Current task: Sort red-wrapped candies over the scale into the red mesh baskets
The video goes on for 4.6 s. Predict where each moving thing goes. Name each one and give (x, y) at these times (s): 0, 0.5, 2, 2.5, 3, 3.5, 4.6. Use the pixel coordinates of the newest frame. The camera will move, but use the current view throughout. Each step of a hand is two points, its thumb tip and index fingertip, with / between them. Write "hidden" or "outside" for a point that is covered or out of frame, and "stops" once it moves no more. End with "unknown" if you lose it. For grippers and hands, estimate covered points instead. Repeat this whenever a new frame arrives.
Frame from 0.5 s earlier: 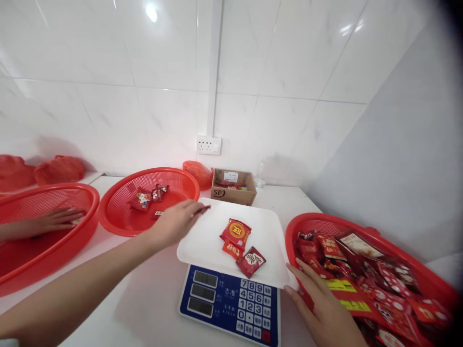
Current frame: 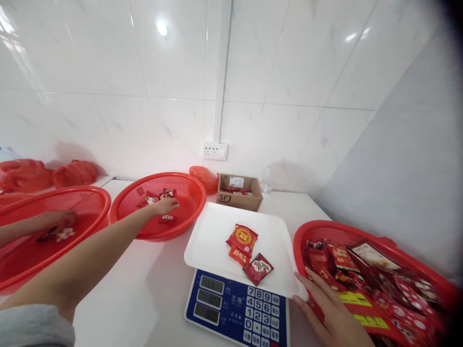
bunch of three red candy packets: (247, 253) (247, 253) (262, 281) (226, 205) (183, 217) (177, 221) hidden
left hand: (183, 210)/(182, 208) (187, 215)/(178, 219) (256, 288)/(267, 276) (230, 208)/(228, 211) (188, 217)/(187, 215) (188, 205)/(185, 209) (191, 218)/(190, 211)

